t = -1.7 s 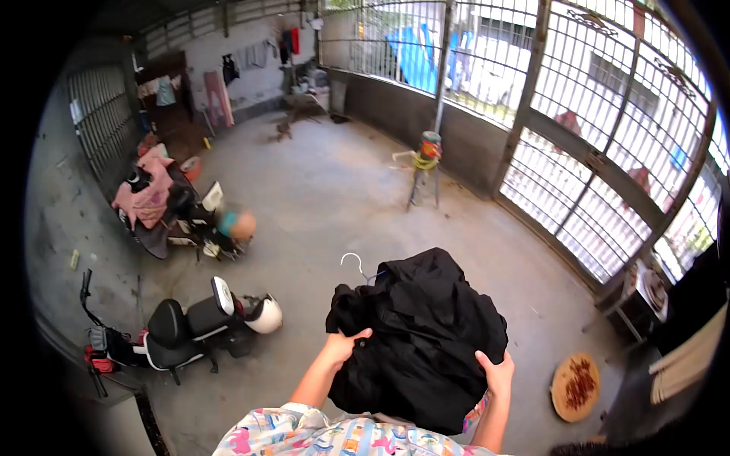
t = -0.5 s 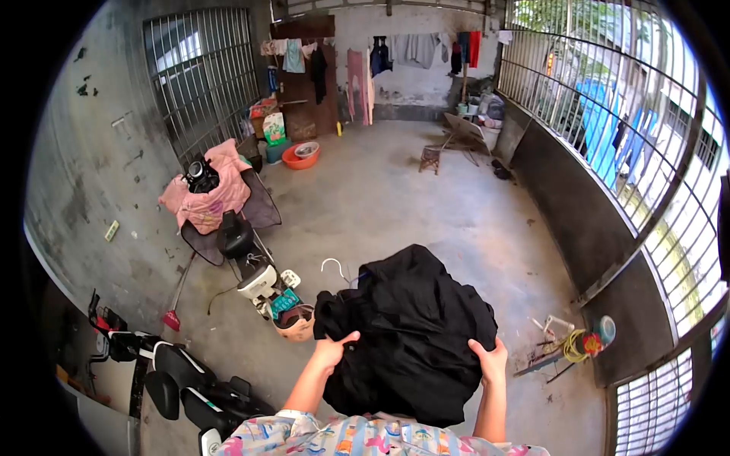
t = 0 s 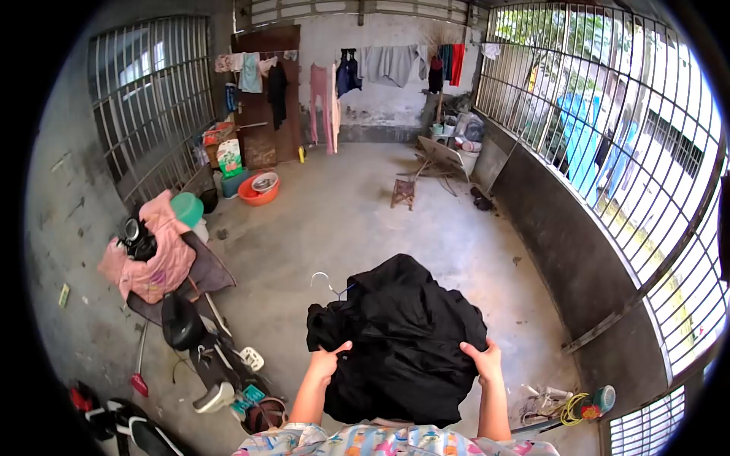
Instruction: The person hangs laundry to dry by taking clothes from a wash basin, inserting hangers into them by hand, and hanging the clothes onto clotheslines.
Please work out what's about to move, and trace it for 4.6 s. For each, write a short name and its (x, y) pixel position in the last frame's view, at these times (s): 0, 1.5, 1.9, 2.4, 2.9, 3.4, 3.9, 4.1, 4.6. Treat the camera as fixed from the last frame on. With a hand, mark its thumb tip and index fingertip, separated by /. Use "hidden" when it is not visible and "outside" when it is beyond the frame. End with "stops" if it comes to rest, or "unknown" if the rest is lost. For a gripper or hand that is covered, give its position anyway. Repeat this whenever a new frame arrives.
black shirt on a hanger: (397, 342) (394, 141) (384, 141) (373, 171) (372, 194) (370, 192) (371, 136) (374, 119) (397, 92)
pale pink wash basin: hidden (394, 144) (386, 164) (379, 181) (374, 193) (374, 202) (374, 176) (374, 164) (374, 164)
left hand: (352, 342)/(335, 327) (378, 136)/(372, 138) (370, 139)/(366, 143) (361, 168)/(356, 171) (361, 191)/(355, 195) (365, 182)/(359, 183) (361, 135)/(359, 137) (366, 118)/(365, 116) (388, 93)/(391, 90)
right hand: (463, 344)/(475, 335) (415, 143)/(424, 149) (402, 140)/(408, 146) (388, 173)/(393, 177) (386, 196)/(391, 200) (388, 203)/(392, 206) (385, 168)/(390, 172) (403, 131)/(405, 129) (417, 86)/(419, 86)

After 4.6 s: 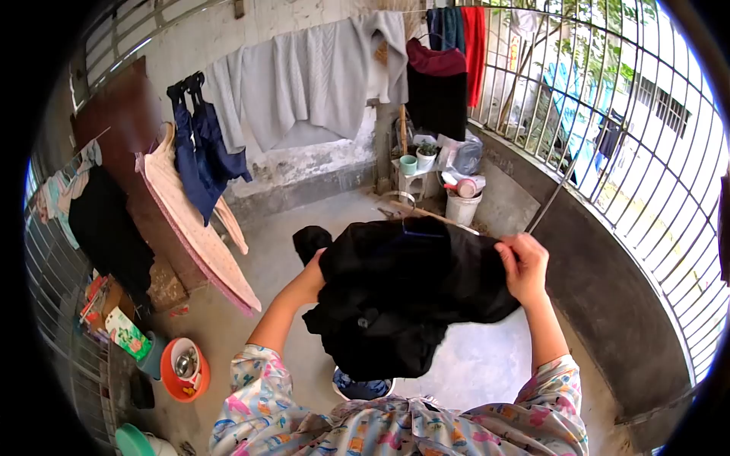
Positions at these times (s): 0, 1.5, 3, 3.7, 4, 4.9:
black shirt on a hanger: (399, 291) (350, 223) (166, 270) (163, 216) (165, 204) (151, 213)
left hand: (346, 276)/(355, 253) (251, 317)/(242, 301) (98, 258)/(95, 260) (102, 200)/(97, 194) (107, 183)/(105, 177) (99, 188)/(100, 177)
right hand: (497, 247)/(502, 245) (433, 148)/(442, 142) (116, 222)/(115, 221) (106, 175)/(105, 174) (109, 165)/(109, 161) (134, 156)/(134, 145)

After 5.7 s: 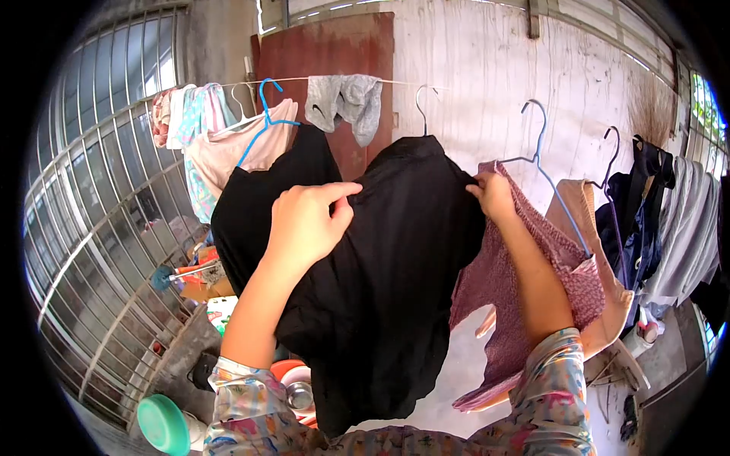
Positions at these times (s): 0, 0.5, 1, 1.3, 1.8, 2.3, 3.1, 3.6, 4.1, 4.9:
black shirt on a hanger: (386, 274) (401, 272) (410, 254) (390, 253) stops
pink patterned pants on a blue hanger: (519, 285) (519, 285) (519, 285) (519, 285) (491, 319) (526, 328) (545, 337) (509, 308) (553, 446) (490, 412)
peach pants on a purple hanger: (593, 268) (593, 268) (593, 268) (593, 268) (593, 268) (600, 319) (584, 351) stops
left hand: (341, 203)/(355, 188) (352, 260)/(350, 197) (313, 298)/(297, 273) (354, 358)/(344, 341) (492, 292)/(469, 235) (580, 275)/(594, 234) (502, 420)/(498, 393) (510, 420)/(491, 405) (531, 426)/(534, 429) outside
right hand: (470, 188)/(478, 180) (450, 251)/(455, 245) (415, 367)/(417, 355) (441, 424)/(443, 417) (601, 394)/(627, 379) (680, 289)/(681, 281) outside outside (552, 443)/(547, 438) outside

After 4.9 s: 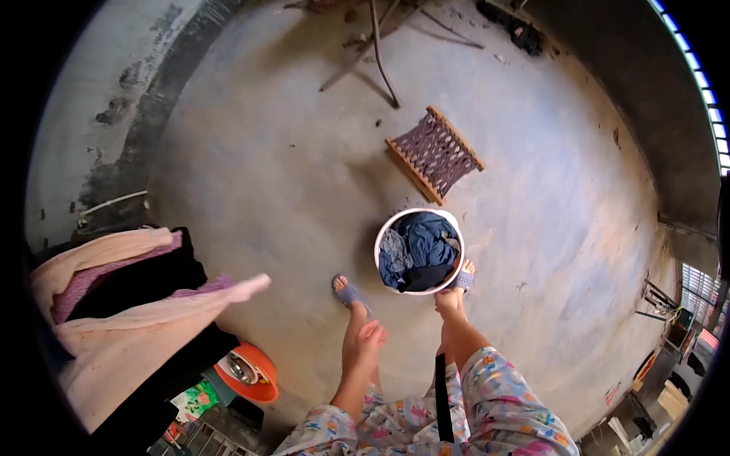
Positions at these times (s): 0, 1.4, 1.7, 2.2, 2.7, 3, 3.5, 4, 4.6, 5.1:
small grey cloth: (392, 253) (402, 266) (382, 308) (401, 339) (385, 330) (389, 322) (362, 328) (353, 326) (354, 305) (398, 263)
small black cloth: (424, 278) (424, 278) (424, 278) (424, 278) (423, 278) (410, 292) (386, 308) (374, 302) (370, 290) (410, 270)
dark blue trousers: (425, 241) (425, 241) (425, 241) (425, 241) (425, 241) (425, 241) (415, 246) (415, 250) (449, 299) (490, 314)
left hand: (379, 327)/(377, 322) (380, 308)/(385, 310) (385, 300)/(391, 304) (404, 332)/(408, 334) (390, 324)/(392, 325) (394, 315)/(398, 314) (377, 322)/(369, 314) (368, 319)/(361, 313) (366, 308)/(360, 300) (406, 274)/(397, 268)
right hand: (433, 292)/(433, 293) (393, 274)/(397, 275) (395, 324)/(401, 326) (394, 312)/(394, 322) (420, 289)/(415, 280) (418, 307)/(422, 301) (413, 259)/(438, 244) (422, 264)/(430, 261) (474, 344)/(480, 331) (520, 376)/(531, 359)

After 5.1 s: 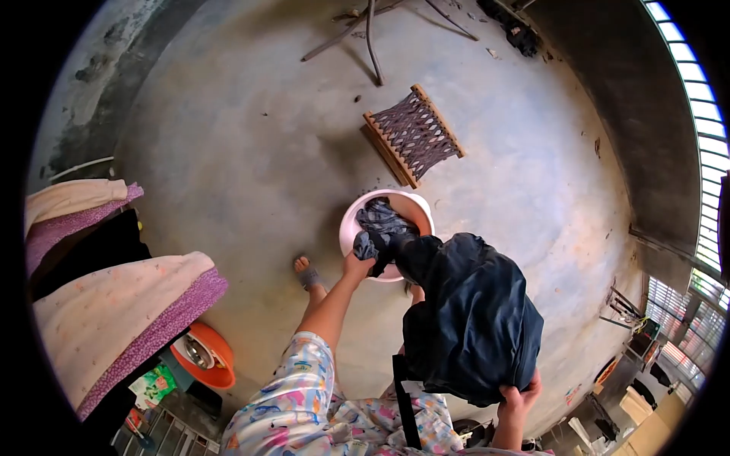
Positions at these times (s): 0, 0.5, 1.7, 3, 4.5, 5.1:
small grey cloth: (365, 245) (384, 241) stops
small black cloth: (380, 258) (371, 224) stops
dark blue trousers: (470, 317) (483, 348) hidden hidden hidden hidden
left hand: (375, 261)/(365, 253) (379, 278)/(372, 271) unknown
right hand: (503, 389)/(514, 371) (515, 413)/(526, 395) unknown

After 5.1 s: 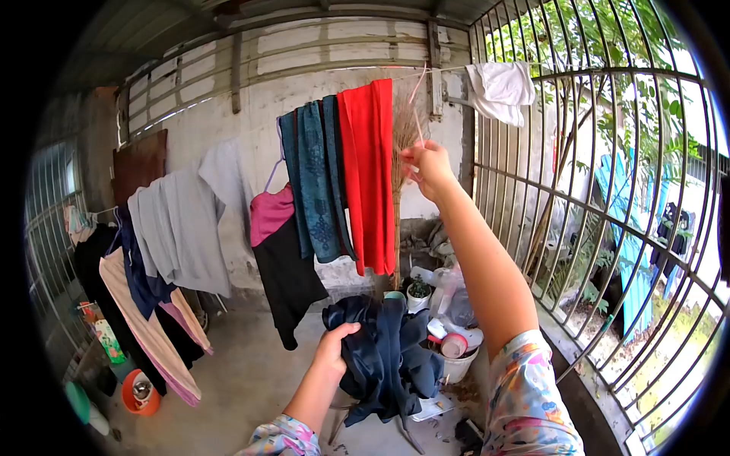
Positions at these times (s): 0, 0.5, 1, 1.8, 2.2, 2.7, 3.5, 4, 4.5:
dark blue trousers: (386, 356) (358, 401) (295, 448) outside outside outside (137, 442) (151, 449) (150, 454)
pink wire hanger: (415, 114) (421, 307) (327, 434) outside outside (121, 422) (99, 390) (139, 401) (157, 434)
left hand: (353, 325)/(358, 322) (335, 370)/(341, 366) (285, 425)/(293, 423) outside outside (155, 451)/(164, 452) (140, 430)/(149, 434) (141, 438)/(152, 444) (134, 437)/(141, 439)
right hand: (410, 147)/(410, 147) (456, 379)/(465, 374) outside outside outside (141, 455)/outside (120, 423)/(120, 421) (153, 433)/(152, 431) outside

